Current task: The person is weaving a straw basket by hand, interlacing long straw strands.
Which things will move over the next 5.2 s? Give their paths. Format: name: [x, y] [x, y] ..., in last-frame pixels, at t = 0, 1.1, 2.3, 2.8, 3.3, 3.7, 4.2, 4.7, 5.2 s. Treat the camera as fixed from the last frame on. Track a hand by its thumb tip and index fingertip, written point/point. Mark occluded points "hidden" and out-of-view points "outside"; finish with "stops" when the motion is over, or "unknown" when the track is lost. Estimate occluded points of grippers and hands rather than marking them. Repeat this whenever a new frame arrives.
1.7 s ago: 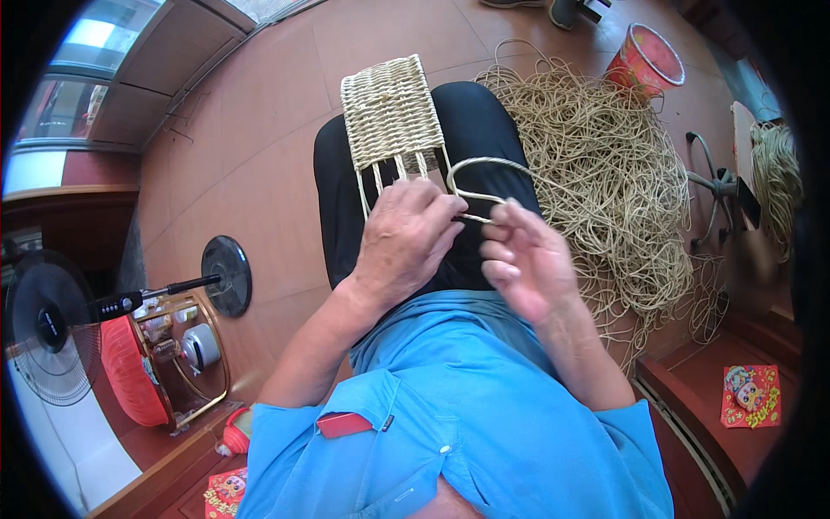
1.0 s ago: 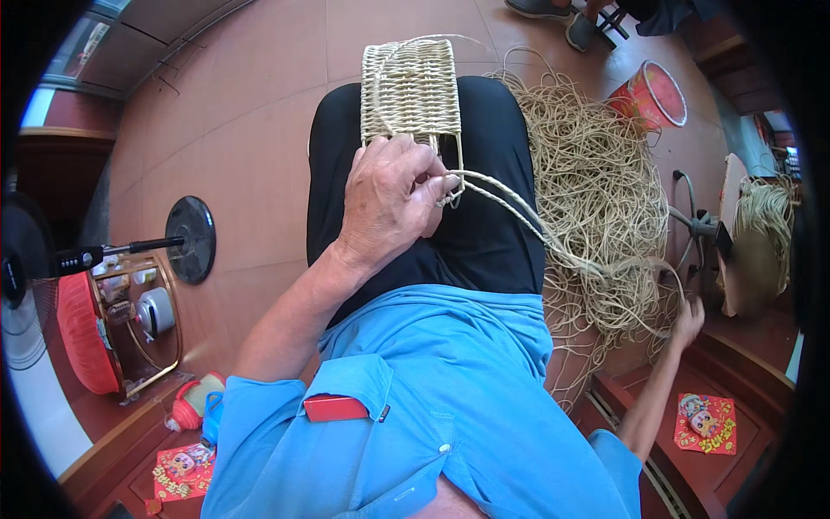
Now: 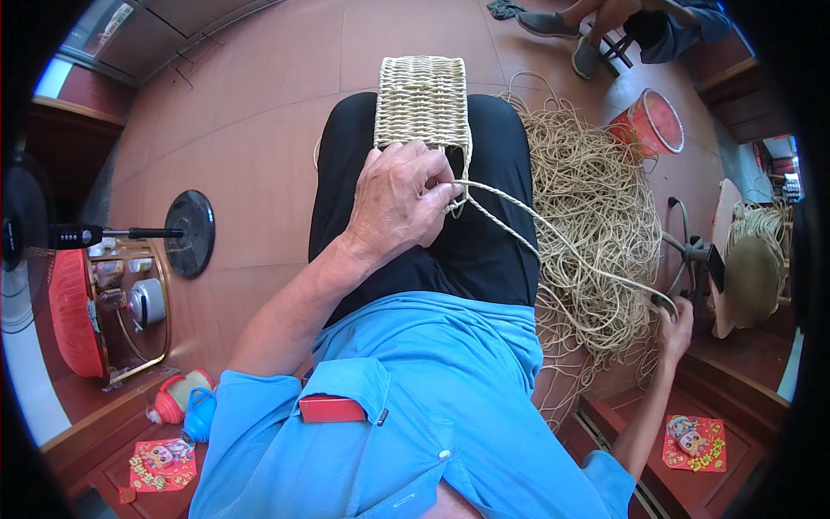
long straw strand: [577, 258] [502, 224] [498, 159] [496, 161] [486, 185] [398, 171] [427, 112] [427, 118] [382, 189]
left hand: [450, 188]/[436, 189] [451, 187]/[436, 188] [445, 161]/[435, 145] [448, 166]/[438, 149] [402, 192]/[408, 160] [351, 172]/[350, 161] [399, 112]/[400, 117] [402, 172]/[394, 120] [357, 204]/[369, 186]
right hand: [665, 305]/[672, 297] [632, 305]/[637, 304] [451, 212]/[448, 198] [455, 212]/[451, 200] [452, 216]/[451, 203] [426, 223]/[416, 201] [419, 229]/[412, 205] [418, 227]/[413, 212] [410, 220]/[415, 211]

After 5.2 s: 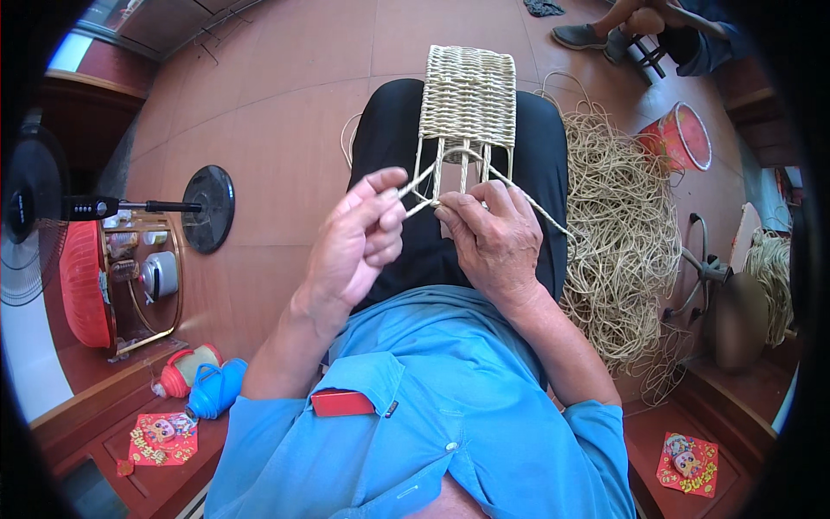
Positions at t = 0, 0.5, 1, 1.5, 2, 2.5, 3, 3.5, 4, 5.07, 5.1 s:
long straw strand: [418, 179] [409, 194] [315, 209] [412, 199] [303, 210] [325, 178] [342, 231] [345, 231] [347, 251] [355, 275] [350, 273]
left hand: [392, 192]/[404, 174] [383, 203]/[394, 184] [196, 219]/[203, 217] [386, 204]/[386, 192] [202, 197]/[197, 193] [247, 191]/[243, 207] [256, 206]/[259, 196] [275, 209]/[273, 197] [431, 244]/[427, 243] [452, 242]/[452, 216] [443, 244]/[444, 221]
right hand: [443, 213]/[449, 204] [424, 216]/[434, 195] [431, 201]/[449, 190] [424, 206]/[444, 200] [424, 210]/[446, 204] [423, 210]/[445, 208] [424, 212]/[446, 214] [429, 211]/[450, 205] [429, 214]/[426, 192] [426, 185]/[420, 149] [425, 189]/[423, 156]

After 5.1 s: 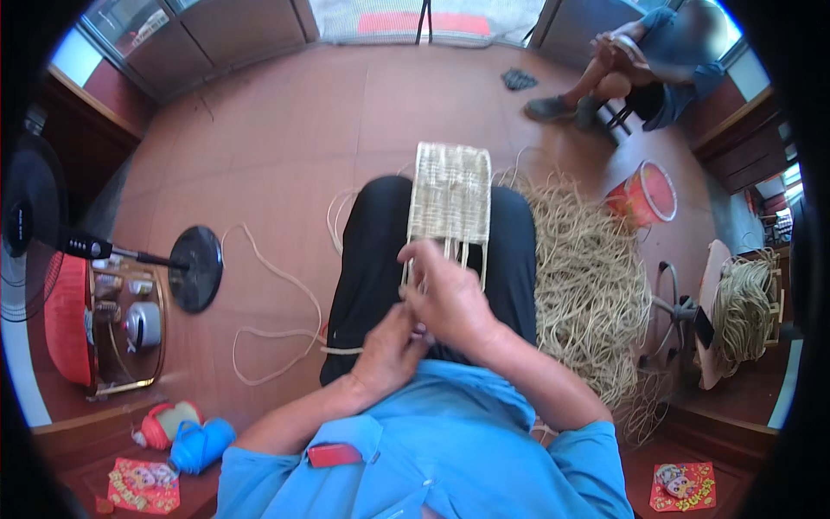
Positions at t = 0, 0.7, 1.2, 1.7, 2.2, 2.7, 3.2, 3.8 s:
long straw strand: [341, 350] [518, 186] [504, 202] [519, 239] [549, 362] [401, 386] [317, 377] [391, 375]
left hand: [424, 325]/[426, 305] [444, 283]/[449, 248] [418, 289]/[426, 266] [464, 324]/[471, 302] [411, 333]/[409, 324] [249, 328]/[243, 327] [189, 372]/[185, 364] [398, 299]/[400, 306]
right hand: [409, 277]/[408, 249] [583, 155]/[571, 144] [574, 170]/[570, 163] [600, 226]/[601, 212] [686, 327]/[684, 332] [661, 405]/[659, 413] [613, 400]/[620, 395] [418, 286]/[419, 272]

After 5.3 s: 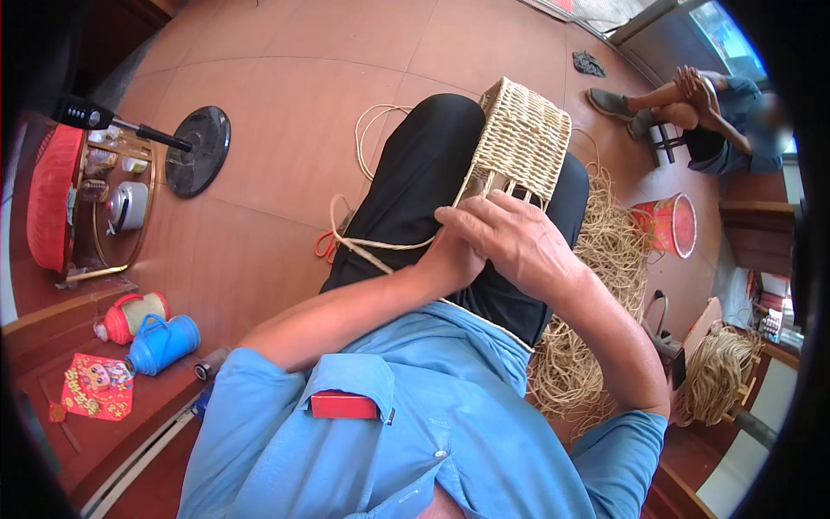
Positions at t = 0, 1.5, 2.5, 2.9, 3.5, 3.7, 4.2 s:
woven straw basket: [519, 156] [504, 155] [500, 153] [489, 147] stops
long straw strand: [383, 245] [432, 189] [551, 225] [552, 180] [540, 209] stops
left hand: [489, 244]/[487, 215] [482, 243]/[474, 232] [485, 256]/[507, 244] [494, 253]/[507, 241] [494, 254]/[502, 241] [493, 253]/[503, 240] [493, 253]/[511, 237]
right hand: [477, 239]/[447, 207] [516, 227]/[527, 174] [577, 240]/[584, 234] [562, 207]/[570, 194] [510, 251]/[530, 209] [511, 249]/[533, 202] [507, 248]/[535, 205]

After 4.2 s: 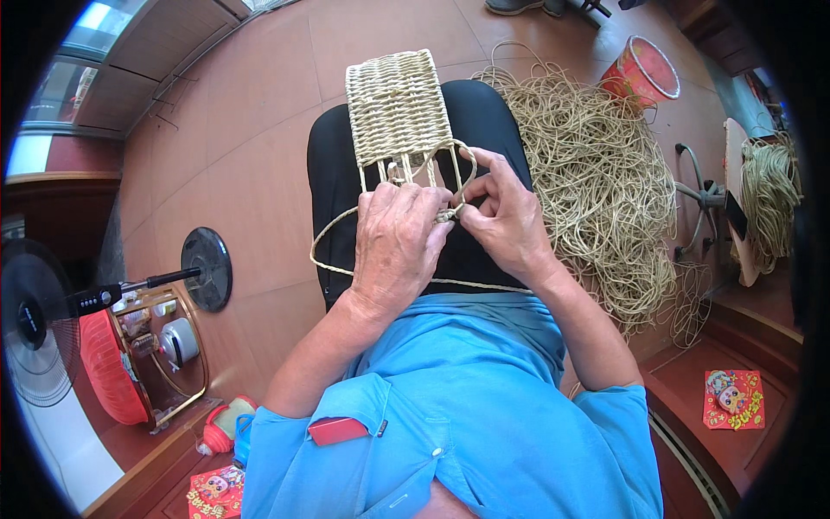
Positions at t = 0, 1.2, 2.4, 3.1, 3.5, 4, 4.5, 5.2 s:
long straw strand: [469, 153] [472, 195] [496, 190] [562, 195] [467, 193] [595, 207] [500, 176] [487, 175]
left hand: [445, 226]/[448, 203] [447, 222]/[448, 204] [449, 200]/[449, 192] [440, 196]/[435, 191] [439, 197]/[434, 193] [445, 187]/[441, 185] [438, 177]/[433, 173] [429, 256]/[431, 242]
right hand: [460, 211]/[462, 153] [488, 203]/[497, 187] [539, 191]/[537, 158] [710, 207]/[710, 198] [477, 208]/[475, 197] [738, 276]/[740, 276] [571, 217]/[554, 189] [468, 211]/[451, 199]

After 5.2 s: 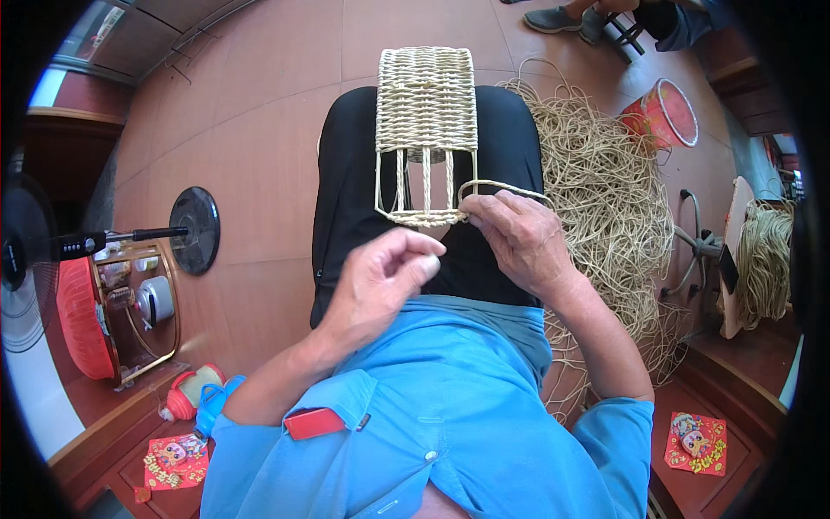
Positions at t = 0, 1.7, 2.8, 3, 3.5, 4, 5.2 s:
long straw strand: [506, 186] [591, 233] [585, 261] [584, 312] [508, 181] [508, 172] [419, 134]
left hand: [434, 254]/[437, 241] [469, 193]/[461, 191] [460, 181]/[450, 180] [459, 180]/[449, 179] [459, 180]/[447, 176] [457, 173]/[447, 152] [382, 72]/[400, 78]
right hand: [479, 217]/[466, 202] [725, 291]/[721, 278] [693, 354]/[694, 353] [701, 351]/[703, 350] [478, 228]/[469, 195] [467, 222]/[461, 210] [423, 237]/[419, 202]

